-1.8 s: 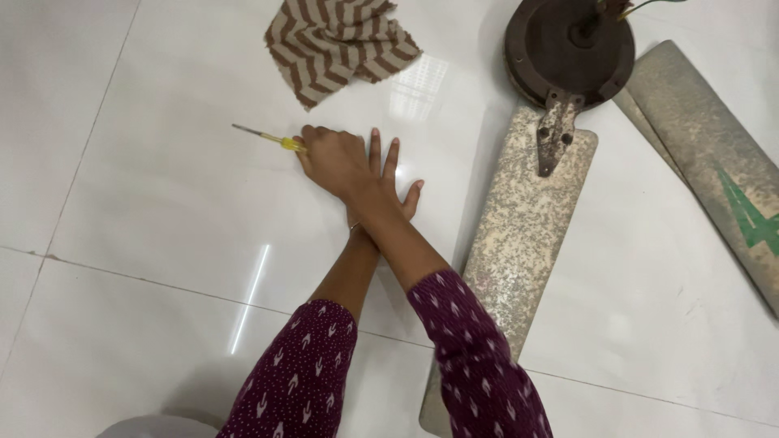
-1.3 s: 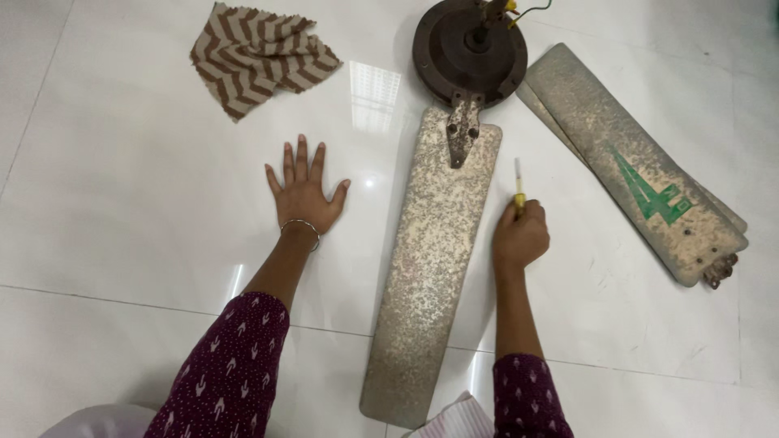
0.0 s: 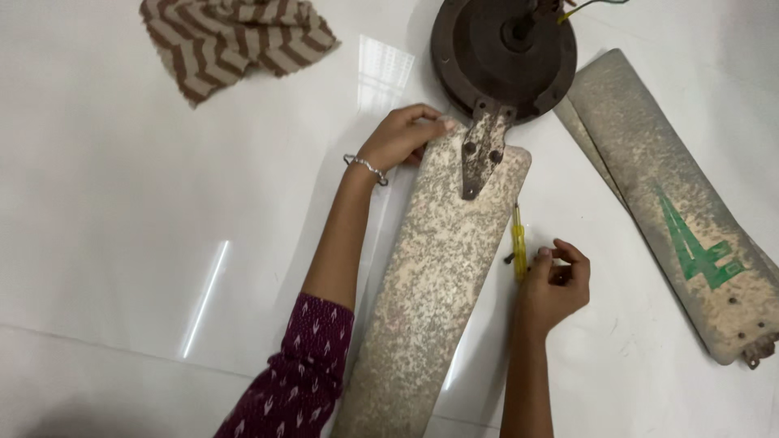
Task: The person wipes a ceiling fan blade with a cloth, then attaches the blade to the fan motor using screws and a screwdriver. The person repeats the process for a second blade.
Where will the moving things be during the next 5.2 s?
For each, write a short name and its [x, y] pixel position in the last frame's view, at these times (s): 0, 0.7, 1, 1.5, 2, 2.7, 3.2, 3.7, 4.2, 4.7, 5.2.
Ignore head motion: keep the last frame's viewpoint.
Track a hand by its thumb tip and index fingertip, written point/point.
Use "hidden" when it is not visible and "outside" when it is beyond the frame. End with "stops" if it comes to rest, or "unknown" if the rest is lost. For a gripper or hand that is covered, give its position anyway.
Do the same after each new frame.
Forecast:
mottled metal fan blade: [424, 298] [424, 276] [423, 276] [423, 278] [418, 279] stops
small dark screw: [550, 252] [486, 94] [480, 95] [470, 101] hidden hidden [468, 104] stops
left hand: [450, 118]/[444, 126] [454, 132]/[457, 118] [453, 130]/[458, 115] [449, 127]/[456, 115] stops
right hand: [543, 253]/[551, 244] [490, 94]/[499, 86] [485, 98]/[484, 80] [476, 103]/[472, 81] [473, 102]/[468, 93] [461, 104]/[467, 95] [470, 106]/[469, 92] [462, 100]/[480, 109] [467, 103]/[472, 93] [482, 98]/[482, 86] [472, 104]/[469, 92]

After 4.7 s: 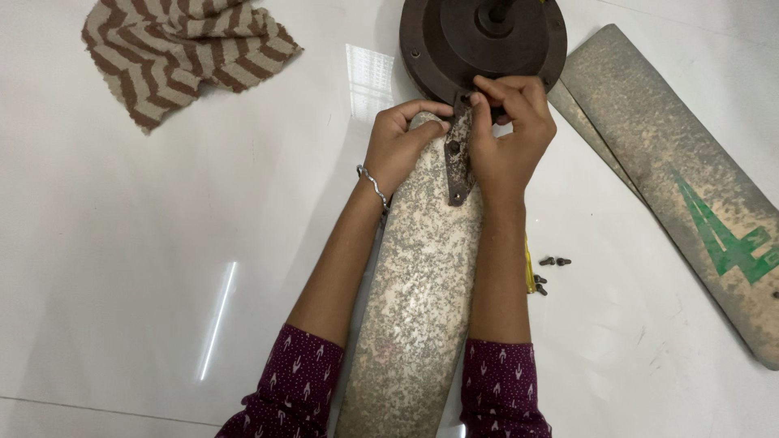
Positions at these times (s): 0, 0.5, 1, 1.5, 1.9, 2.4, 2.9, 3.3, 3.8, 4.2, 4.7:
right hand: [479, 93]/[478, 79] [468, 100]/[464, 87] [455, 100]/[471, 100] [457, 106]/[480, 91] [462, 102]/[480, 93] [457, 98]/[474, 100] [457, 101]/[474, 96] [462, 97]/[470, 93] [458, 100]/[473, 98] [462, 102]/[472, 99] [456, 102]/[475, 106]

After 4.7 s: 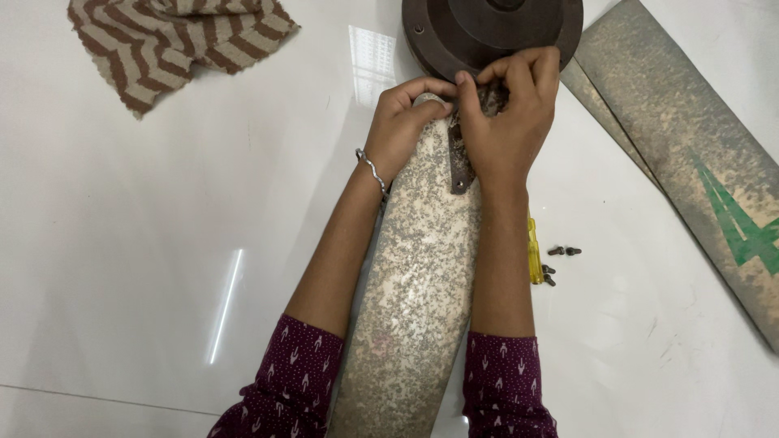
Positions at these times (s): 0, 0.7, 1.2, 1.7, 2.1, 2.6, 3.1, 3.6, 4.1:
left hand: [445, 105]/[459, 94] [444, 105]/[458, 94] [445, 107]/[458, 95] [445, 106]/[458, 96] [443, 105]/[455, 94] [442, 104]/[454, 94] [437, 101]/[452, 93] [437, 102]/[452, 93] [442, 98]/[439, 84]
right hand: [466, 80]/[486, 84] [465, 84]/[478, 78] [468, 85]/[487, 95] [467, 82]/[483, 85] [462, 78]/[485, 88] [466, 85]/[480, 79] [467, 82]/[470, 77] [466, 82]/[476, 83] [508, 97]/[509, 84]

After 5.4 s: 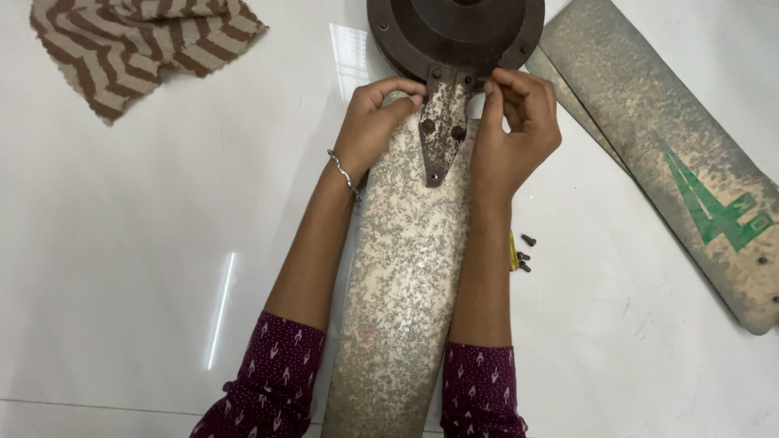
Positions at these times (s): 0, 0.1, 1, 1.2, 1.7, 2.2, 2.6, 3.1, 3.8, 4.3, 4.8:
small dark screw: [486, 79] [473, 83] [461, 74] [458, 75] [450, 70] [453, 69] [453, 68] [454, 70] [455, 74] [452, 73] [457, 68]
left hand: [419, 105]/[425, 99] [419, 102]/[427, 95] [416, 97]/[427, 89] [414, 94]/[425, 89] stops
right hand: [493, 86]/[494, 77] [490, 81]/[486, 75] [467, 74]/[463, 55] [461, 76]/[461, 62] [454, 66]/[465, 72] [453, 65]/[467, 74] [453, 66]/[465, 68] [451, 69]/[465, 79] [457, 74]/[466, 72] [465, 76]/[461, 76] [452, 75]/[466, 74]

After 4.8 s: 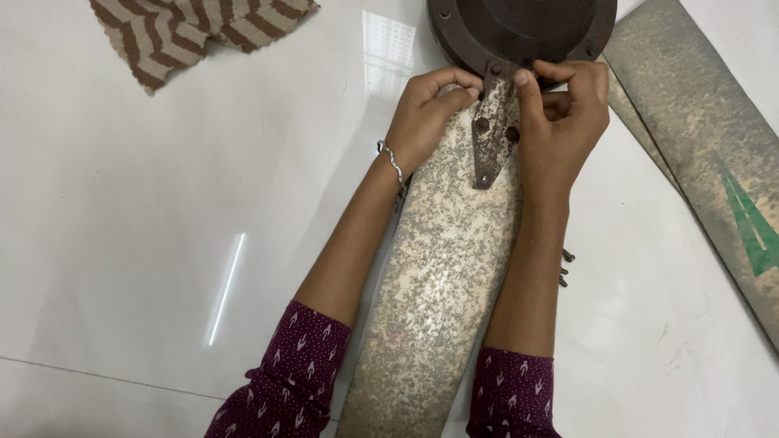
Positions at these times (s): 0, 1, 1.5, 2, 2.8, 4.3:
mottled metal fan blade: [431, 283] [433, 285] [432, 285] [432, 286] [433, 285] [423, 314]
left hand: [470, 92]/[483, 90] [473, 91]/[485, 90] [472, 92]/[484, 92] [473, 94]/[484, 94] [470, 92]/[484, 92] [413, 244]/[412, 186]
right hand: [521, 77]/[536, 78] [524, 84]/[539, 71] [541, 81]/[548, 96] [577, 77]/[550, 110] [537, 83]/[539, 71] [532, 85]/[543, 76]

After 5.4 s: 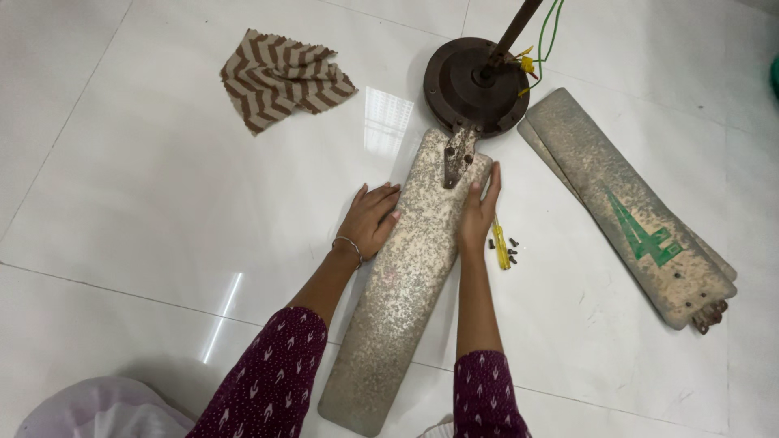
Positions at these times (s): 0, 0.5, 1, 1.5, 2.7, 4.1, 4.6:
mottled metal fan blade: [408, 270] [366, 239] [296, 83] [295, 41] [435, 12] stops
dark brown fan motor with rod: [476, 88] [488, 91] [485, 97] [475, 93] [464, 102] stops
left hand: [397, 211]/[400, 194] [364, 176]/[363, 183] [377, 127]/[365, 124] [339, 92]/[341, 94] [434, 99]/[425, 115] [429, 117]/[424, 117] [438, 206]/[444, 173]
right hand: [476, 179]/[498, 162] [472, 204]/[481, 179] [444, 204]/[453, 187] [437, 201]/[450, 183] [430, 200]/[445, 184] [432, 199]/[446, 183] [446, 211]/[443, 189]

